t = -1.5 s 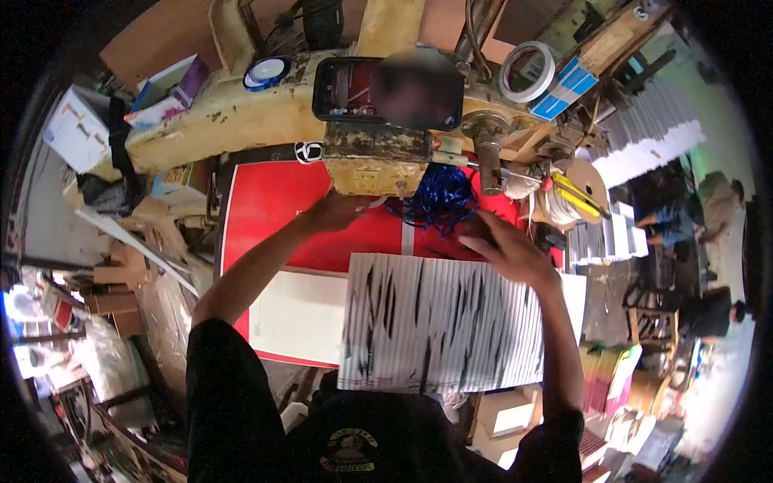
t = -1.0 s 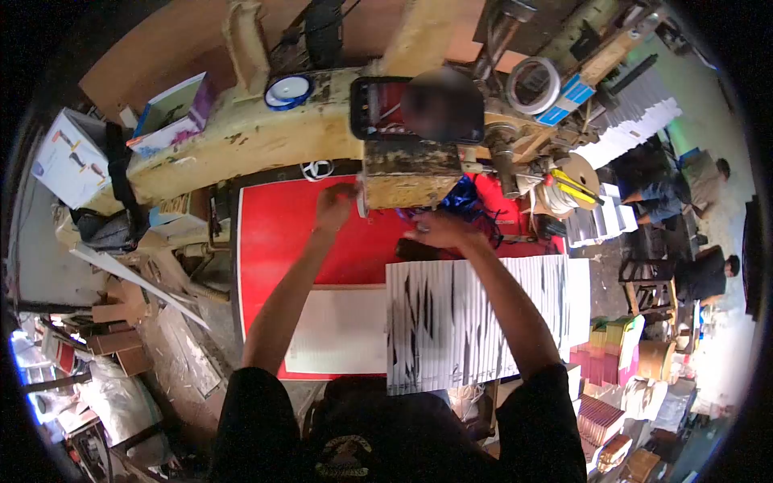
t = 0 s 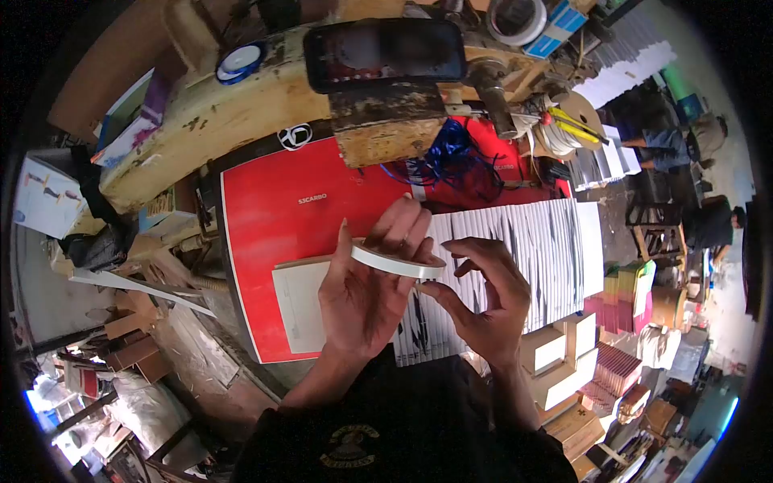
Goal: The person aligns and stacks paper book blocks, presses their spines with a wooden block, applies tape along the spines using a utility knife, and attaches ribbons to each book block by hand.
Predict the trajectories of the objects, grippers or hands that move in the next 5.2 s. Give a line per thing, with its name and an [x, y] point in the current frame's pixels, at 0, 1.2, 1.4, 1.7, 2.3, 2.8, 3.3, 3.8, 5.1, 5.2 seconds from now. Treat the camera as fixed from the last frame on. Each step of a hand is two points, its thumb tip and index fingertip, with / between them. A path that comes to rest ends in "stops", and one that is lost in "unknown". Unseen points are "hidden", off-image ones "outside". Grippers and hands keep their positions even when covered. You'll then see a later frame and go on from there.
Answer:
white tape roll: [396, 260] [487, 225] [510, 251] [461, 320] [534, 240] [548, 231] [544, 206] [514, 211] [513, 218] [513, 220]
left hand: [336, 229]/[400, 201] [447, 254]/[463, 230] [445, 335]/[435, 282] [496, 362]/[519, 316] [498, 282]/[524, 230] [568, 228]/[524, 162] [564, 231]/[561, 186] [533, 206]/[530, 200] stops
right hand: [431, 282]/[449, 244] [505, 259]/[521, 237] [536, 269]/[535, 251] [488, 297]/[485, 277] [559, 267]/[567, 254] [547, 264]/[550, 231] [574, 219]/[571, 217] [582, 202]/[579, 200] [576, 204]/[580, 197] [567, 206]/[573, 196]

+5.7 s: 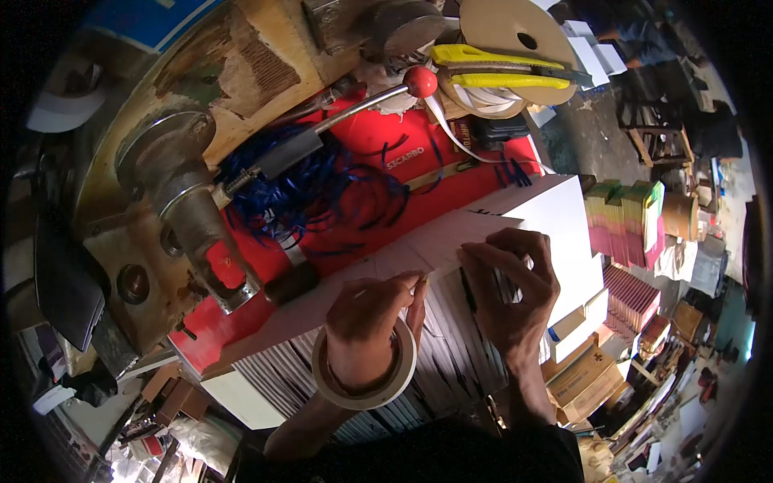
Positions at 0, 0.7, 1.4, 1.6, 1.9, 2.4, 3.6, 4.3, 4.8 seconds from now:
white tape roll: [364, 360] [208, 414] [214, 394] [215, 396] [216, 395] [215, 393] [220, 387] stops
left hand: [419, 292]/[407, 296] [246, 384]/[232, 384] [238, 361]/[232, 361] [236, 360]/[231, 360] [236, 359]/[232, 362] [232, 368]/[229, 365] [235, 366]/[233, 364] [236, 365]/[230, 369] [239, 359]/[237, 359]
right hand: [470, 262]/[473, 246] [436, 283]/[422, 274] [373, 309]/[360, 301] [365, 313]/[354, 306] [351, 322]/[336, 316] [265, 355]/[253, 352] [314, 450]/[303, 429] [330, 442]/[324, 425] [511, 229]/[515, 213]

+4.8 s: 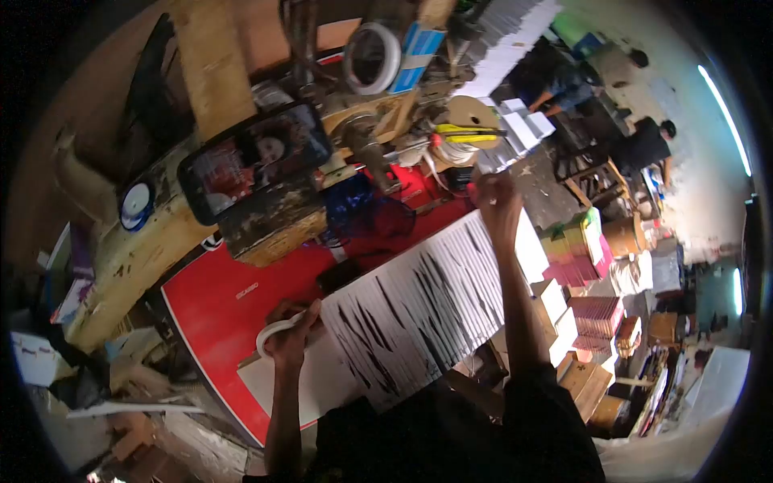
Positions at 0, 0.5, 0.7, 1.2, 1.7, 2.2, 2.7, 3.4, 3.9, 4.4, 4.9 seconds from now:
white tape roll: [283, 337] [276, 339] [276, 338] [280, 335] [281, 343] [230, 374] [249, 427] [376, 438] [493, 375] [491, 352] [492, 353]
yellow utility knife: [469, 133] [487, 176] [444, 271] [310, 325] [293, 322] [305, 289] [345, 348] [427, 292] stops
left hand: [315, 303]/[306, 311] [305, 310]/[305, 314] [302, 309]/[307, 312] [307, 307]/[310, 310] [300, 311]/[294, 313] [235, 335]/[234, 337] [270, 395]/[272, 408] [418, 406]/[410, 396] [513, 346]/[510, 344] [507, 322]/[503, 326] [508, 322]/[504, 326]
right hand: [480, 189]/[480, 184] [479, 169]/[479, 159] [433, 279]/[418, 239] [322, 334]/[319, 319] [298, 332]/[304, 324] [315, 307]/[316, 289] [343, 370]/[361, 343] [454, 384]/[442, 380] [543, 308]/[538, 306] [535, 291]/[531, 288] [538, 287]/[531, 288]

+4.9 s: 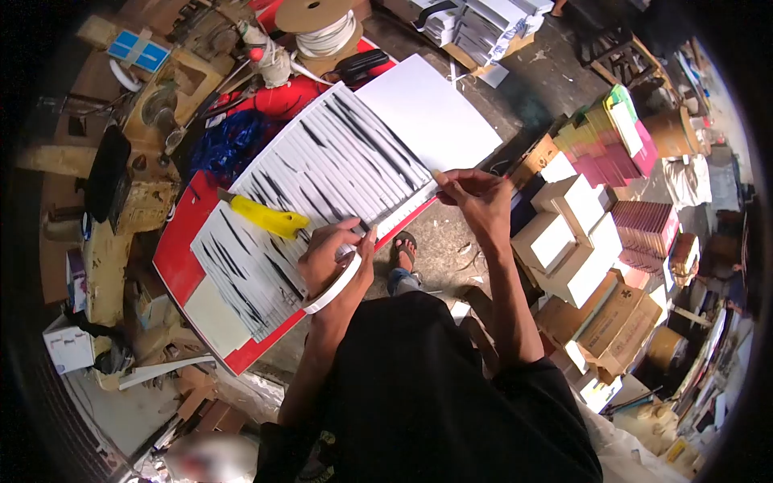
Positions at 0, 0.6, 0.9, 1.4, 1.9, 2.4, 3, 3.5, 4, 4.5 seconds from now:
white tape roll: [333, 281] [332, 290] [252, 344] [222, 373] [229, 377] [225, 377] [220, 363] [217, 348] [223, 346] [219, 360]
yellow utility knife: [265, 215] [265, 215] [265, 215] [265, 215] [265, 215] [265, 215] [265, 215] [265, 215] [253, 329] [260, 347]
left hand: [371, 236]/[356, 241] [370, 236]/[357, 241] [302, 301]/[290, 298] [254, 338]/[248, 343] [255, 332]/[251, 340] [252, 332]/[251, 341] [252, 332]/[257, 334] [255, 339]/[260, 334] [260, 339]/[267, 334] [251, 343]/[258, 341]
right hand: [444, 174]/[443, 178] [421, 206]/[423, 194] [398, 221]/[397, 208] [391, 221]/[389, 214] [388, 221]/[386, 216] [384, 221]/[388, 215] [275, 327]/[265, 323] [236, 307]/[233, 284] [243, 358]/[233, 335] [254, 383]/[251, 355]

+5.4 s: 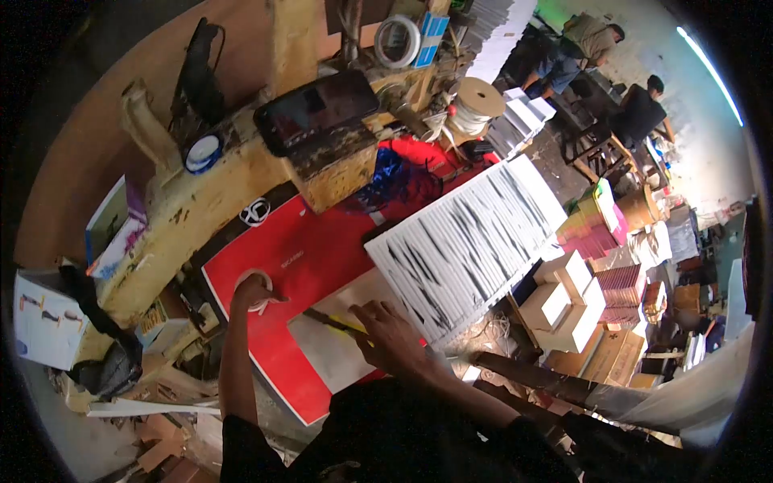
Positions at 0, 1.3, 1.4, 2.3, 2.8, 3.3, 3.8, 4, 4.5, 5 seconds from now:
dark brown wooden block: [378, 232] [378, 232] [378, 232] [388, 190] [397, 195] [420, 199] [479, 170] [502, 154] [540, 152] [496, 291]
left hand: [276, 296]/[265, 290] [468, 309]/[463, 272] [455, 303]/[447, 267] [421, 268]/[383, 232] [409, 273]/[356, 244] [409, 264]/[361, 229] [424, 256]/[395, 223] [424, 256]/[396, 221] [429, 260]/[402, 225] [461, 272]/[455, 232]
right hand: [358, 327]/[355, 309] [458, 83]/[454, 78] [467, 115]/[461, 115] [385, 207]/[381, 196] [388, 221]/[397, 162] [413, 216]/[422, 173] [480, 180]/[490, 148] [504, 159]/[514, 130] [547, 154]/[555, 141] [495, 313]/[504, 271]

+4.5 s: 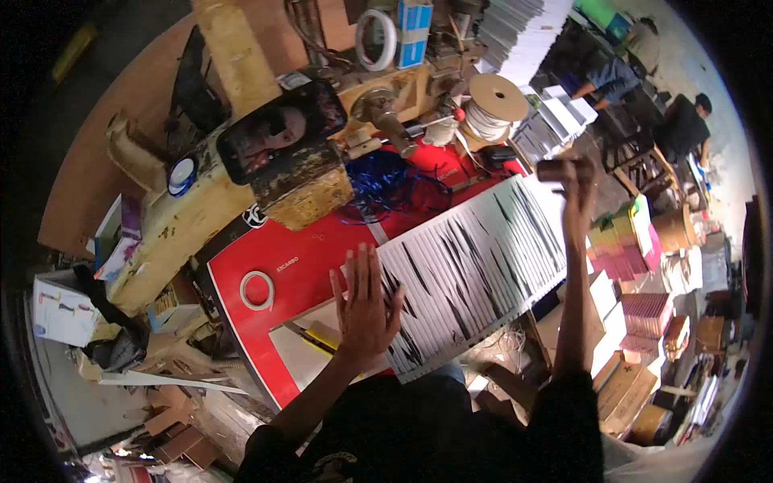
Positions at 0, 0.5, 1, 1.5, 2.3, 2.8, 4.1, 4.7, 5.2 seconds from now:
yellow utility knife: [316, 339] [316, 339] [316, 339] [316, 339] [316, 339] [316, 339] [345, 358] [411, 312] [415, 318]
dark brown wooden block: [559, 170] [454, 350] [418, 385] [519, 330] [594, 253] [556, 284] [280, 273] stops
left hand: [404, 293]/[376, 252] [440, 308]/[439, 263] [437, 305]/[440, 264] [440, 303]/[443, 264] [424, 319]/[407, 287] [468, 329]/[450, 287] [366, 397]/[356, 390] [402, 388]/[395, 375] [403, 385]/[397, 378]
right hand: [567, 175]/[580, 158] [458, 366]/[473, 327] [417, 404]/[416, 377] [510, 351]/[513, 324] [581, 267]/[602, 239] [548, 301]/[571, 255] [304, 349]/[293, 325] [386, 324]/[387, 310] [407, 365]/[397, 353]

